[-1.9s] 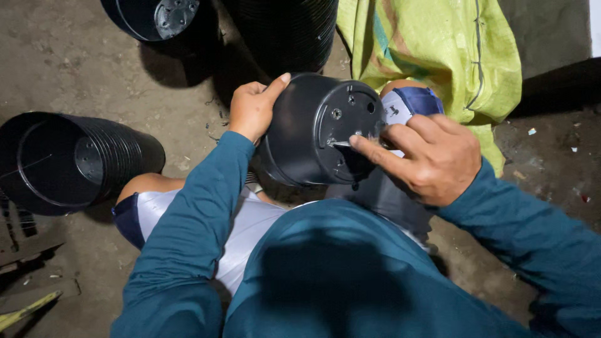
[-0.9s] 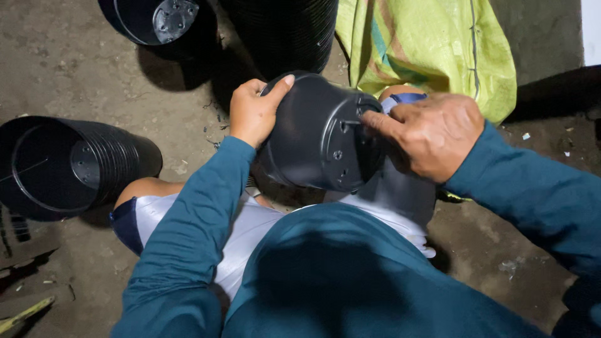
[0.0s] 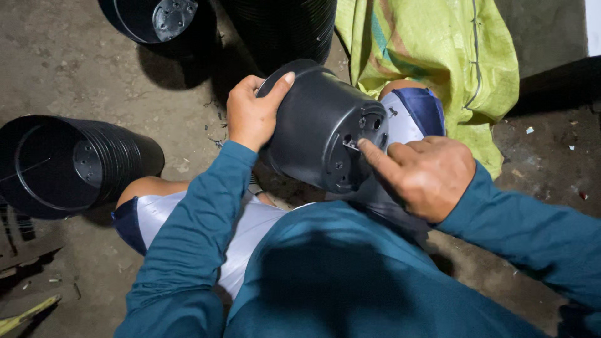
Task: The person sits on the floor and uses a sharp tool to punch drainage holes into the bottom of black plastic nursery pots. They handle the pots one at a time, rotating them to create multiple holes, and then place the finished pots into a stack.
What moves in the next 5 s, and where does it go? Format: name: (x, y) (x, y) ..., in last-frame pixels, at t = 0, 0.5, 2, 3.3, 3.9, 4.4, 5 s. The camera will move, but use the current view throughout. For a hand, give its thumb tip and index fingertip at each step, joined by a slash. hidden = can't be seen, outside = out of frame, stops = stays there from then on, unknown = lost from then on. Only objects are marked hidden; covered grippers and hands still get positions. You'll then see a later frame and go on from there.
small pointed metal knife: (357, 147) (366, 133) (425, 114) (368, 146) (380, 168) (380, 165) (386, 137)
left hand: (289, 78)/(275, 93) (290, 76)/(275, 94) (274, 81)/(272, 103) (279, 83)/(276, 104) (271, 82)/(269, 94) (264, 89)/(261, 102) (265, 86)/(263, 104)
right hand: (394, 173)/(365, 140) (402, 154)/(377, 122) (428, 119)/(424, 106) (399, 160)/(373, 137) (388, 172)/(384, 178) (389, 170)/(377, 179) (376, 146)/(383, 149)

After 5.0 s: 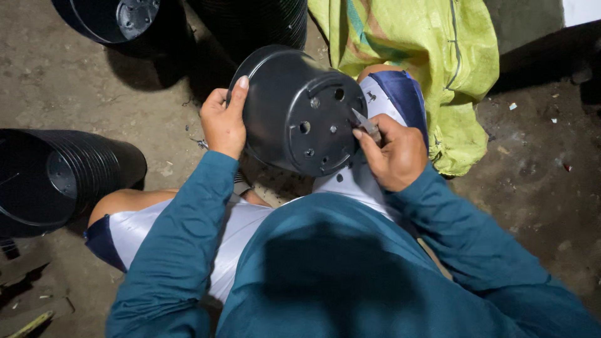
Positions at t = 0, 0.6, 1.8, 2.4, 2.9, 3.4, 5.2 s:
black plastic nursery pot: (297, 112) (300, 112) (302, 109) (301, 108) (301, 100) (303, 101) outside
small pointed metal knife: (367, 125) (352, 141) (347, 138) (361, 155) (357, 159) (383, 128) (402, 120)
left hand: (242, 82)/(242, 101) (240, 79)/(244, 103) (248, 77)/(246, 104) (239, 81)/(240, 100) (237, 89)/(239, 106) (237, 89)/(240, 109) outside
right hand: (358, 135)/(366, 138) (387, 151)/(358, 134) (384, 144)/(349, 126) (369, 158)/(360, 167) (367, 157)/(359, 166) (369, 129)/(371, 133) (390, 131)/(389, 130)

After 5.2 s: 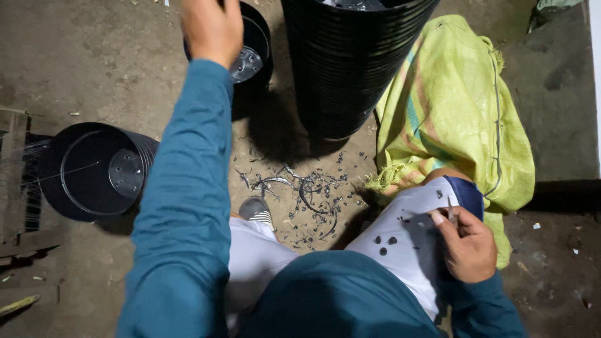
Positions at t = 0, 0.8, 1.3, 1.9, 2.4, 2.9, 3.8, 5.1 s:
black plastic nursery pot: (244, 47) (225, 45) (201, 68) (226, 114) (114, 56) outside outside hidden
black plastic nursery pot: hidden hidden (184, 55) (184, 55) (184, 55) (184, 55) (221, 45) (245, 153)
small pointed metal knife: (450, 212) (499, 229) (434, 207) (363, 211) (359, 212) (357, 210) (363, 215) (371, 198)
left hand: (236, 8)/(233, 19) (250, 74)/(249, 74) (127, 31)/(133, 52) (155, 77)/(174, 92) (18, 39)/(38, 71) outside (245, 81)/(244, 82) (203, 118)/(198, 131)
right hand: (437, 218)/(435, 216) (486, 235)/(483, 233) (428, 218)/(430, 212) (365, 224)/(369, 210) (361, 226)/(368, 215) (357, 221)/(363, 213) (360, 224)/(371, 222) (375, 208)/(376, 197)

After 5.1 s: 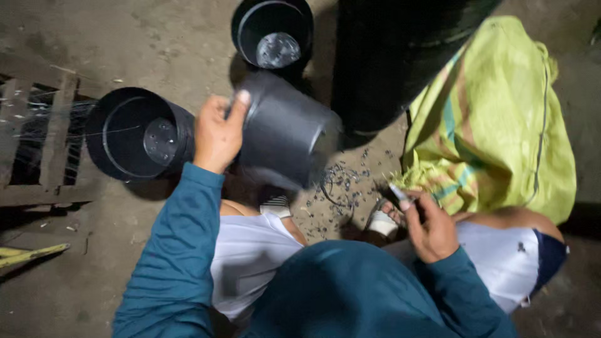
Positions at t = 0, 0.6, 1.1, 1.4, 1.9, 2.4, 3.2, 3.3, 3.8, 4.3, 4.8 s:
black plastic nursery pot: (282, 133) (344, 196) (346, 198) (347, 200) (355, 199) (351, 199) (352, 198) (351, 195) (349, 196) stops
small pointed metal knife: (401, 195) (417, 206) (412, 204) (411, 208) (412, 227) (414, 222) (414, 229) (414, 227) (405, 205) (392, 193) (397, 197)
left hand: (247, 93)/(239, 105) (322, 149)/(324, 157) (330, 151)/(330, 159) (333, 158)/(331, 167) (337, 154)/(334, 152) (336, 156)/(333, 154) (334, 154)/(332, 153) (331, 151)/(331, 152) (331, 147)/(332, 153) (332, 149)/(328, 151) (336, 157)/(325, 151)
right hand: (405, 205)/(406, 195) (433, 227)/(429, 204) (442, 222)/(415, 197) (433, 235)/(420, 204) (422, 232)/(408, 242) (428, 246)/(422, 225) (426, 230)/(414, 241) (429, 226)/(414, 238) (422, 226)/(412, 203) (422, 212)/(401, 188) (434, 218)/(410, 190)

